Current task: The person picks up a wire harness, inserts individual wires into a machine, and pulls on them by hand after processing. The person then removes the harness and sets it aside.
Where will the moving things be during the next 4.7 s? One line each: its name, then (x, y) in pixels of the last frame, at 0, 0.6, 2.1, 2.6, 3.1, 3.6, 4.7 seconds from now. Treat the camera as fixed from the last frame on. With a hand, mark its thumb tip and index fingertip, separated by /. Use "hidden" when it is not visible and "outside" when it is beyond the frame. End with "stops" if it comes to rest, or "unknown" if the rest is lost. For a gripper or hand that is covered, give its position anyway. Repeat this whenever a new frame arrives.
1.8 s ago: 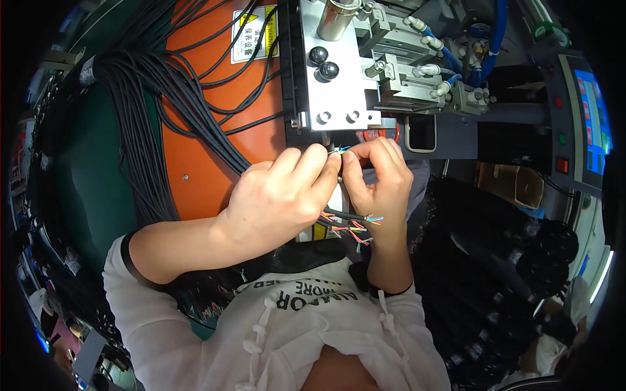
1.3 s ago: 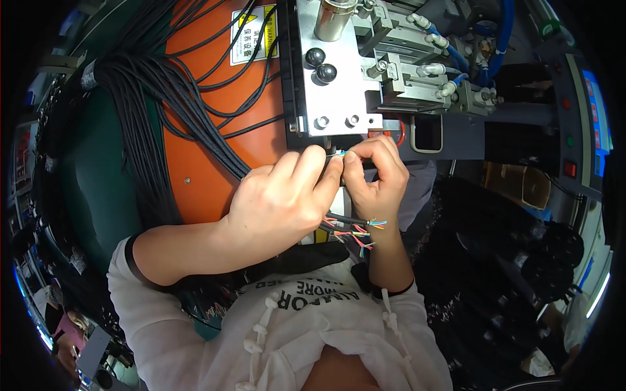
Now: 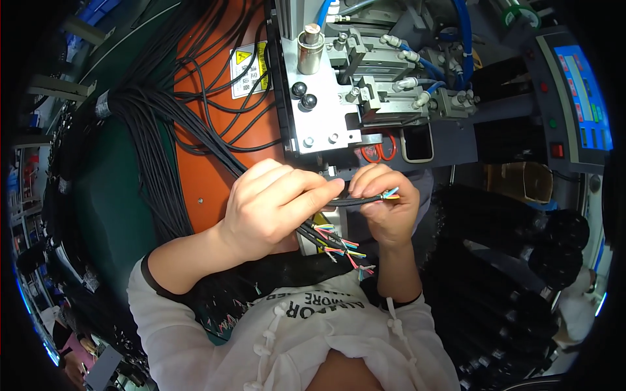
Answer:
bundle of black cables with colored wire ends: (221, 153) (222, 161) (225, 171) (223, 159) (211, 154) (213, 155) (216, 160)
left hand: (323, 205)/(332, 179) (322, 197)/(322, 181) (307, 195)/(320, 174) (308, 189)/(315, 173) (285, 195)/(291, 179) (323, 205)/(322, 187) (312, 199)/(313, 191)
right hand: (354, 212)/(366, 192) (336, 185)/(356, 172) (340, 170)/(345, 172) (340, 165)/(344, 168) (344, 217)/(353, 205) (333, 192)/(345, 178) (340, 187)/(353, 190)

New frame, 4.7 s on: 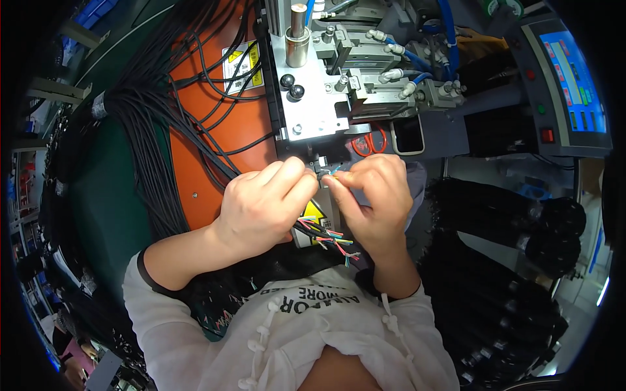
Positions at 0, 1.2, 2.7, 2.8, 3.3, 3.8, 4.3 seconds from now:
bundle of black cables with colored wire ends: (210, 154) (212, 157) (203, 143) (203, 143) (198, 149) (205, 143) (201, 148)
left hand: (304, 191)/(304, 182) (303, 184)/(320, 165) (289, 182)/(303, 166) (283, 186)/(297, 169) (271, 188)/(271, 185) (273, 174)/(275, 175) (269, 177)/(271, 180)
right hand: (331, 178)/(344, 180) (333, 161)/(337, 162) (325, 155)/(330, 152) (326, 156)/(331, 152) (404, 188)/(425, 177) (381, 185)/(389, 186) (364, 218)/(369, 219)

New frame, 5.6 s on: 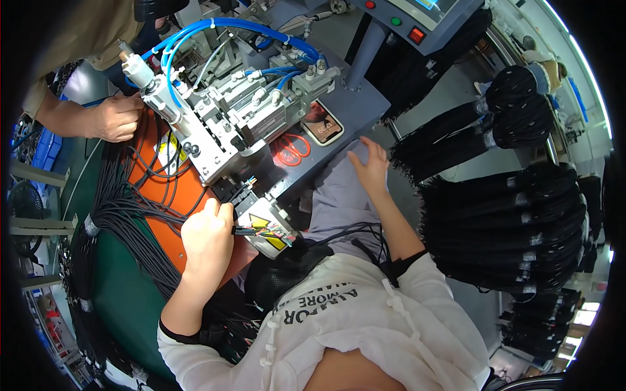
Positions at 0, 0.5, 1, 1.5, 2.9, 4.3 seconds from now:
left hand: (223, 221)/(227, 212) (224, 220)/(225, 220) (224, 219)/(224, 219) (224, 220)/(227, 214) (231, 220)/(229, 218) (234, 215)/(237, 191)
right hand: (349, 155)/(362, 138) (320, 145)/(333, 113) (324, 120)/(326, 101) (330, 116)/(326, 111) (335, 178)/(343, 181) (334, 178)/(343, 181)

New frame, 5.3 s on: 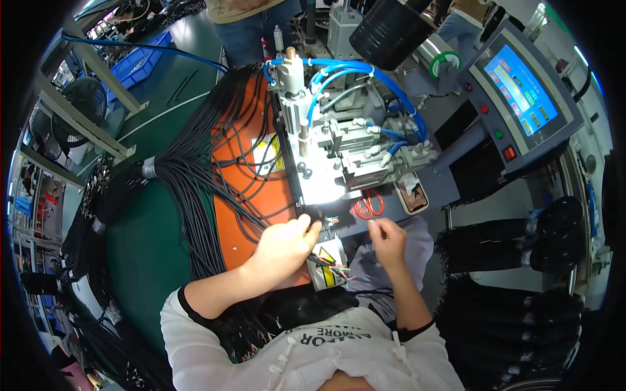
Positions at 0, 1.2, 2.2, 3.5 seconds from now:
left hand: (307, 240)/(318, 222) (294, 243)/(303, 230) (298, 240)/(303, 227) (310, 240)/(310, 231)
right hand: (370, 223)/(373, 227) (372, 218)/(366, 219) (365, 222)/(361, 223) (323, 252)/(318, 243)

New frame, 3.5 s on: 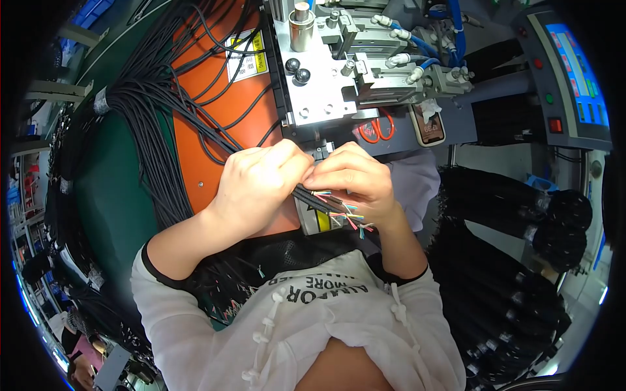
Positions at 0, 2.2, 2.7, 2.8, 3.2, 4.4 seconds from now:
bundle of black cables with colored wire ends: (211, 134) (223, 136) (225, 146) stops
left hand: (299, 174)/(300, 163) (308, 171)/(317, 154) (311, 183)/(331, 159) (311, 183)/(331, 160) (317, 179)/(333, 164) (302, 176)/(331, 151)
right hand: (317, 193)/(310, 182) (340, 156)/(349, 156) (349, 154)/(355, 156) (347, 158)/(352, 159) (351, 163)/(351, 161) (341, 149)/(344, 147)

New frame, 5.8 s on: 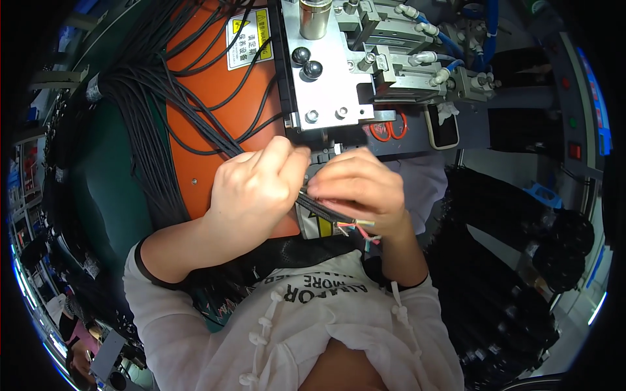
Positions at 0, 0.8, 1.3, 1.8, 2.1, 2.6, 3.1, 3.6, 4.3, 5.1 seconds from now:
bundle of black cables with colored wire ends: (211, 133) (206, 133) (213, 137) (218, 141) (220, 142) (215, 131) (211, 136) (210, 137) (206, 144) (211, 149)
left hand: (289, 174)/(296, 155) (315, 175)/(312, 160) (309, 177)/(321, 164) (308, 172)/(338, 156) (310, 173)/(325, 157) (312, 169)/(321, 155) (295, 173)/(298, 160) (328, 195)/(336, 173) (317, 183)/(313, 175) (310, 175)/(334, 156)
right hand: (324, 187)/(330, 179) (323, 172)/(338, 156) (345, 175)/(353, 167) (350, 150)/(355, 152) (348, 150)/(352, 152) (348, 145)/(354, 147) (348, 213)/(356, 199) (340, 193)/(362, 178) (343, 167)/(356, 166) (349, 153)/(353, 155)

